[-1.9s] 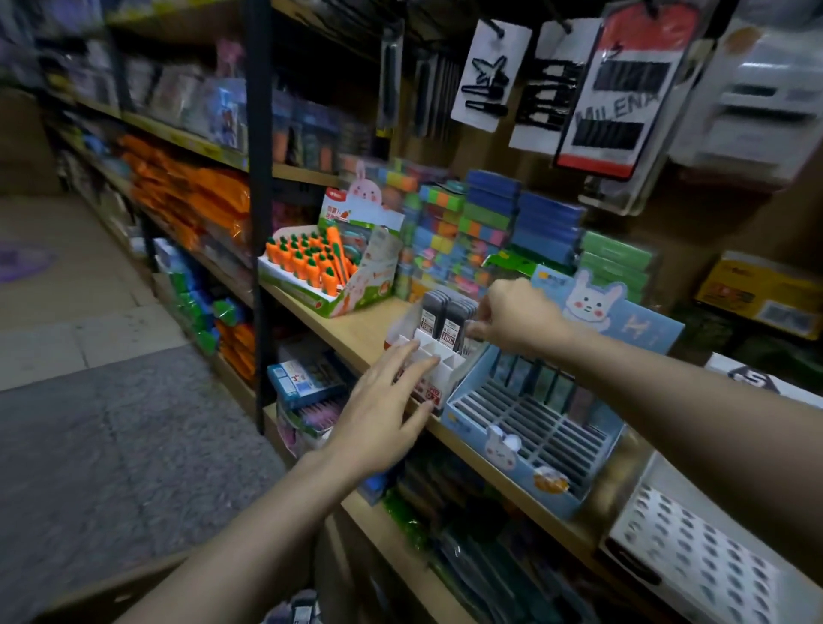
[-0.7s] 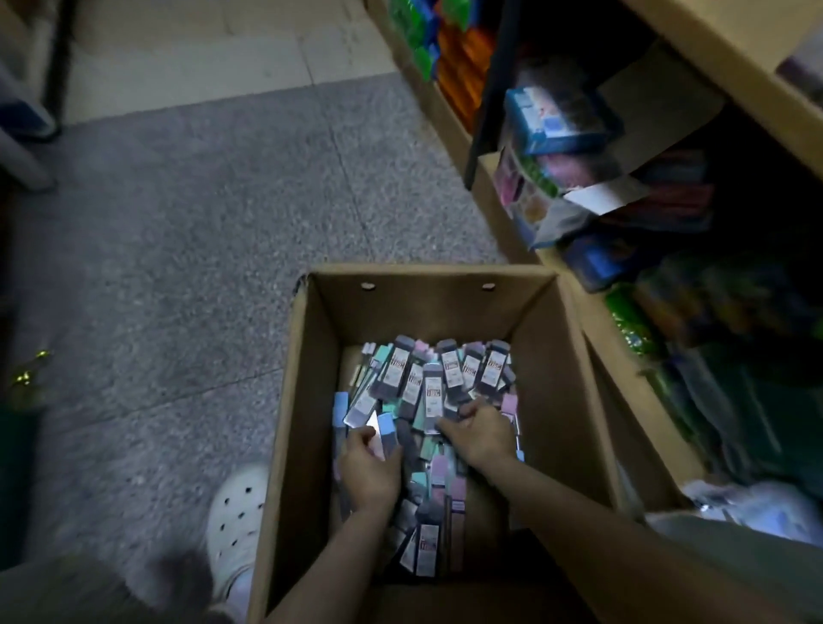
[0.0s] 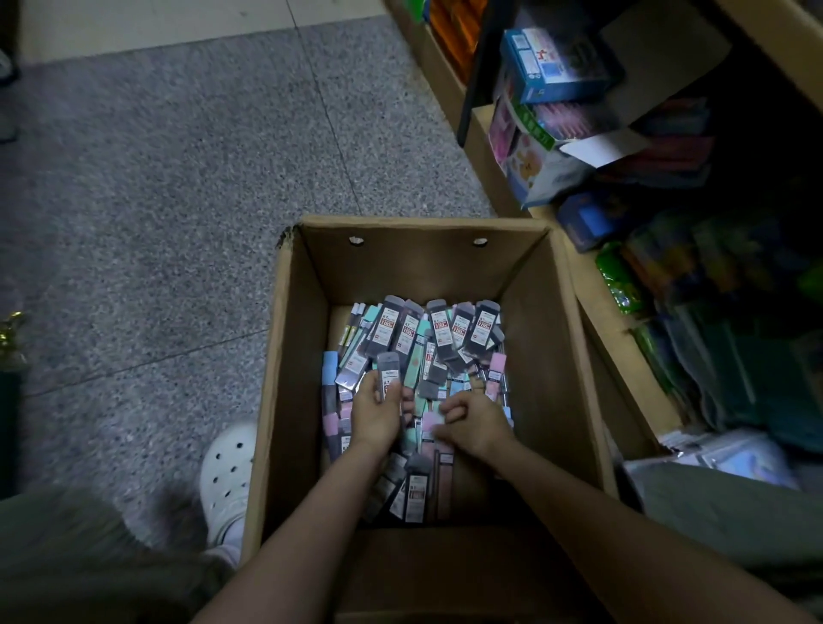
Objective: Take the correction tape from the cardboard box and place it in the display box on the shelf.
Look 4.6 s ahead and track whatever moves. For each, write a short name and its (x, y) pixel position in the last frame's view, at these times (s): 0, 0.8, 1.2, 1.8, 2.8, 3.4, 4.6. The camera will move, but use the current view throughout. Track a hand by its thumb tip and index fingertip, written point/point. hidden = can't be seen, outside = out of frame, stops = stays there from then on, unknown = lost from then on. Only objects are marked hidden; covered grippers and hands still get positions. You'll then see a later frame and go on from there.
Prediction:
grey case with white label: (390, 374) (406, 410) (423, 344) outside outside outside outside
grey case with white label: hidden (431, 460) (440, 413) (811, 260) outside outside hidden
slim pink case: (431, 435) (455, 434) (503, 381) outside outside outside outside
left hand: (396, 381)/(399, 380) (425, 438)/(410, 420) (437, 378)/(431, 362) outside outside outside outside
right hand: (433, 432)/(440, 417) (468, 420)/(462, 400) (516, 363)/(520, 331) outside unknown

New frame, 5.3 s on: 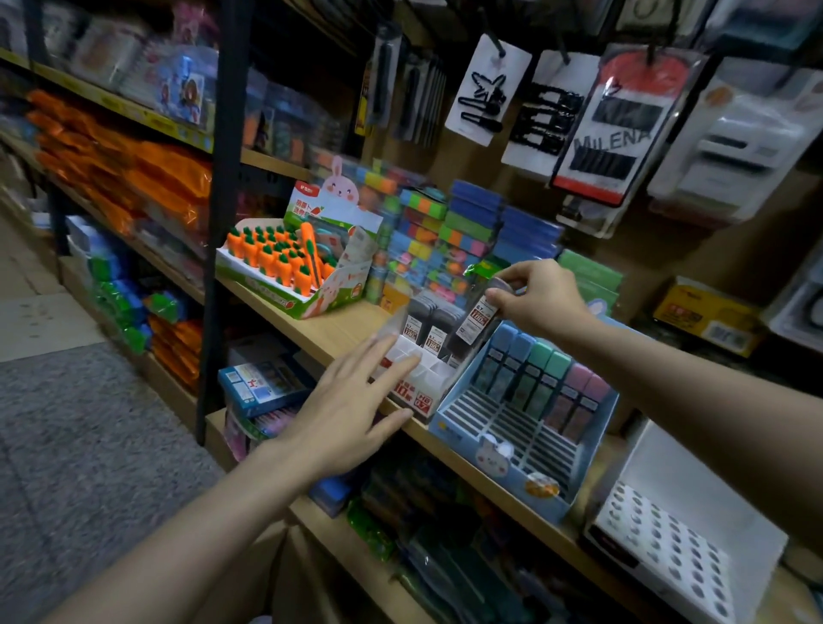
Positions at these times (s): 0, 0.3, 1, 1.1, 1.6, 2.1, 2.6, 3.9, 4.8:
grey case with white label: (477, 318) (468, 333) (462, 351) (462, 351) hidden hidden hidden hidden hidden
grey case with white label: hidden hidden hidden hidden outside outside outside (318, 556) (371, 398)
grey case with white label: hidden hidden hidden hidden outside outside outside (332, 542) (467, 317)
left hand: (411, 408)/(417, 348) (409, 406)/(415, 350) (354, 484)/(357, 460) (278, 570)/(283, 548) outside outside outside (338, 606)/(346, 553) (370, 392)/(389, 393)
right hand: (488, 288)/(493, 283) (474, 300)/(482, 289) (394, 404)/(384, 393) (329, 506)/(316, 494) outside outside outside (322, 578)/(346, 490) (479, 279)/(480, 265)

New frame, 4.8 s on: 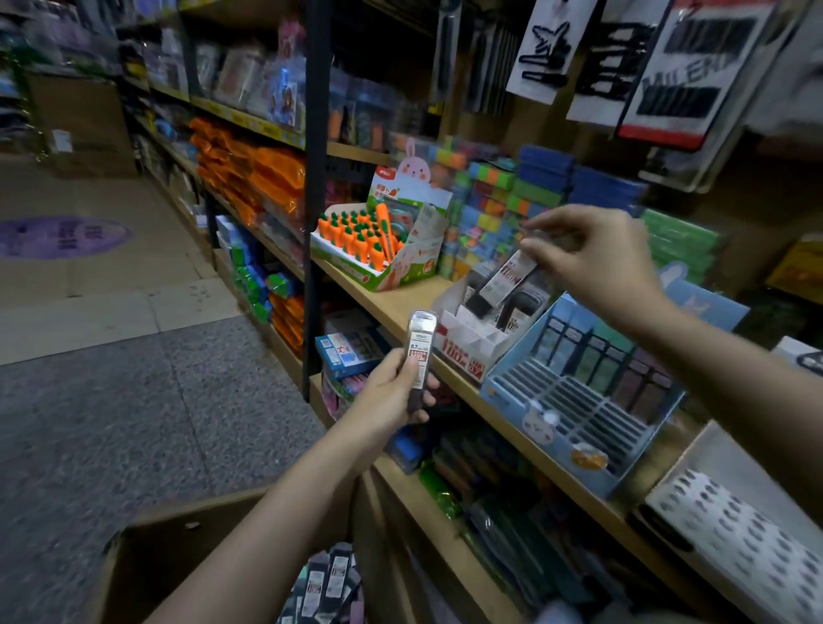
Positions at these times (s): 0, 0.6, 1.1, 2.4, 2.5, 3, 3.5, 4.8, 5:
grey case with white label: (418, 359) (429, 351) (428, 359) (472, 290) (466, 297) hidden hidden hidden hidden
grey case with white label: (504, 282) (520, 301) (517, 308) (516, 320) (516, 320) hidden hidden hidden hidden
left hand: (416, 353)/(435, 355) (421, 348)/(435, 347) (423, 357)/(437, 354) (474, 322)/(447, 306) (474, 322)/(447, 307) (422, 365)/(413, 344) outside outside outside
right hand: (518, 243)/(521, 230) (518, 264)/(522, 250) (511, 276)/(512, 265) (493, 252)/(496, 257) (479, 262)/(484, 268) (438, 289)/(432, 278) outside outside outside

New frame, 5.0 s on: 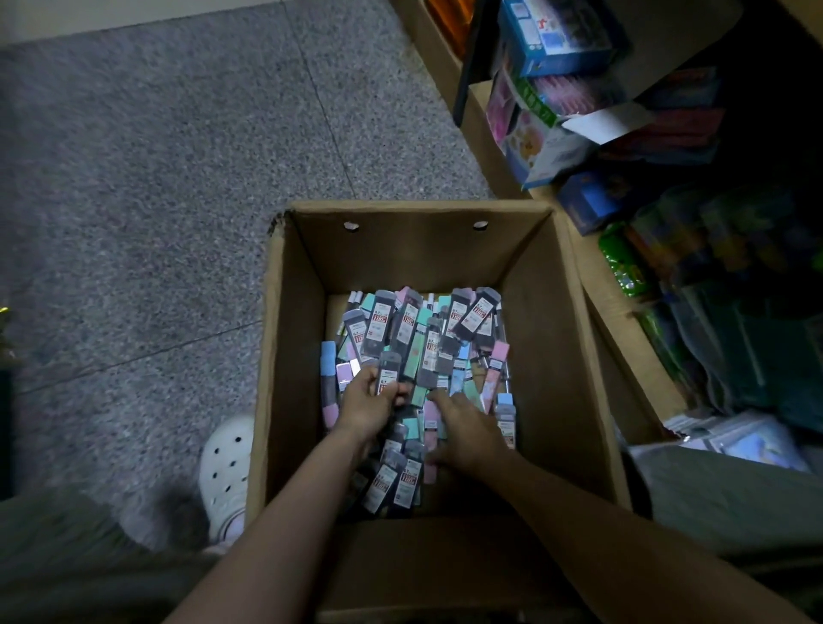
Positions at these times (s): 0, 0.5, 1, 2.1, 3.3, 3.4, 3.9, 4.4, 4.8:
grey case with white label: (388, 377) (406, 371) (620, 173) outside outside outside outside outside outside
slim pink case: (431, 439) (450, 405) (764, 201) outside outside stops
left hand: (400, 385)/(400, 379) (416, 395)/(409, 338) (618, 204)/(697, 84) outside outside outside outside outside (570, 196)/(581, 191)
right hand: (424, 459)/(429, 397) (458, 400)/(447, 367) (738, 190)/outside unknown

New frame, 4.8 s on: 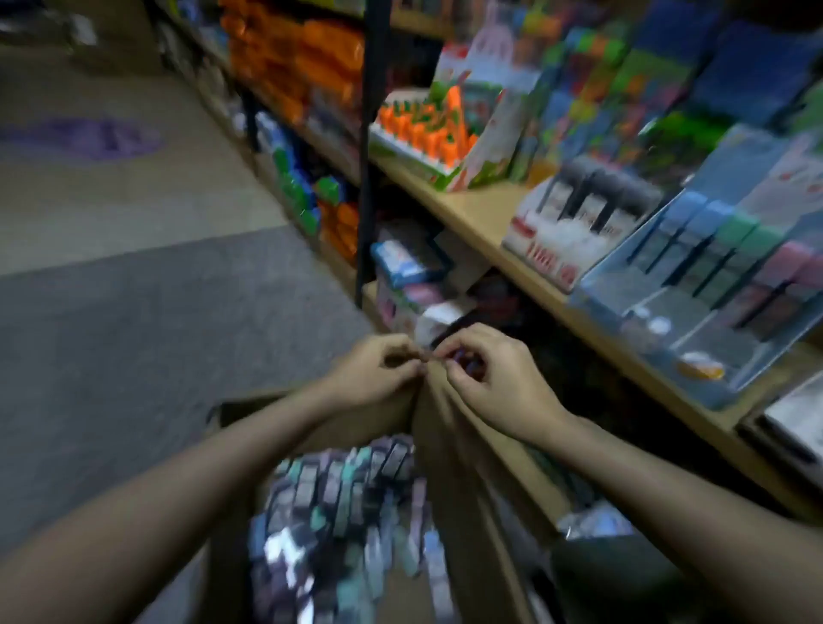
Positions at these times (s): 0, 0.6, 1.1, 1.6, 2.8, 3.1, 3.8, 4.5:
grey case with white label: hidden hidden hidden (345, 520) (343, 479) (404, 373) (591, 278) (551, 251)
slim blue case: hidden hidden hidden hidden (402, 484) (442, 408) (642, 285) (594, 246)
slim mint green case: hidden hidden hidden hidden (402, 524) (443, 454) (649, 327) (748, 249)
left hand: (419, 367)/(426, 363) (337, 521)/(330, 501) (343, 530)/(337, 488) (340, 514)/(340, 506) (344, 467)/(340, 460) (407, 374)/(421, 344) (638, 309)/(639, 230) (596, 267)/(578, 199)
right hand: (450, 363)/(438, 357) (382, 490)/(392, 458) (384, 488)/(386, 467) (356, 557)/(351, 547) (405, 487)/(407, 465) (449, 410)/(449, 382) (648, 302)/(680, 252) (761, 218)/(794, 197)

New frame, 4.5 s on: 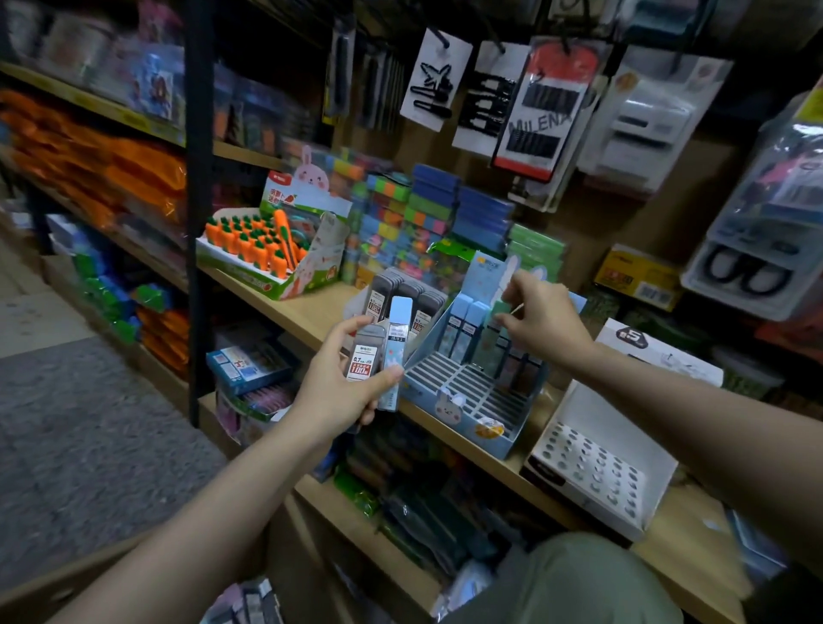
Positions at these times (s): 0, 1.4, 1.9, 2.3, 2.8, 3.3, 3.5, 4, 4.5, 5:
grey case with white label: (364, 359) (373, 367) (367, 381) (370, 380) (370, 363) (388, 316) (395, 268) (376, 298) stops
slim blue case: (395, 351) (422, 349) (460, 327) (450, 328) (454, 322) (445, 336) stops
slim mint green case: (492, 340) hidden (478, 350) stops
left hand: (399, 367)/(377, 316) (405, 379)/(385, 319) (373, 393)/(370, 360) (378, 389)/(376, 363) (375, 370)/(381, 351) (367, 349)/(361, 328) (355, 339)/(354, 298) (365, 350)/(360, 305) (355, 366)/(358, 322) outside/(193, 623)
right hand: (497, 317)/(509, 304) (425, 322)/(432, 301) (456, 306)/(462, 290) (450, 301)/(458, 287) (448, 300)/(454, 282) (398, 286)/(402, 268) (404, 239)/(412, 224) (373, 274)/(383, 257) (423, 264)/(416, 259) (270, 577)/(266, 583)

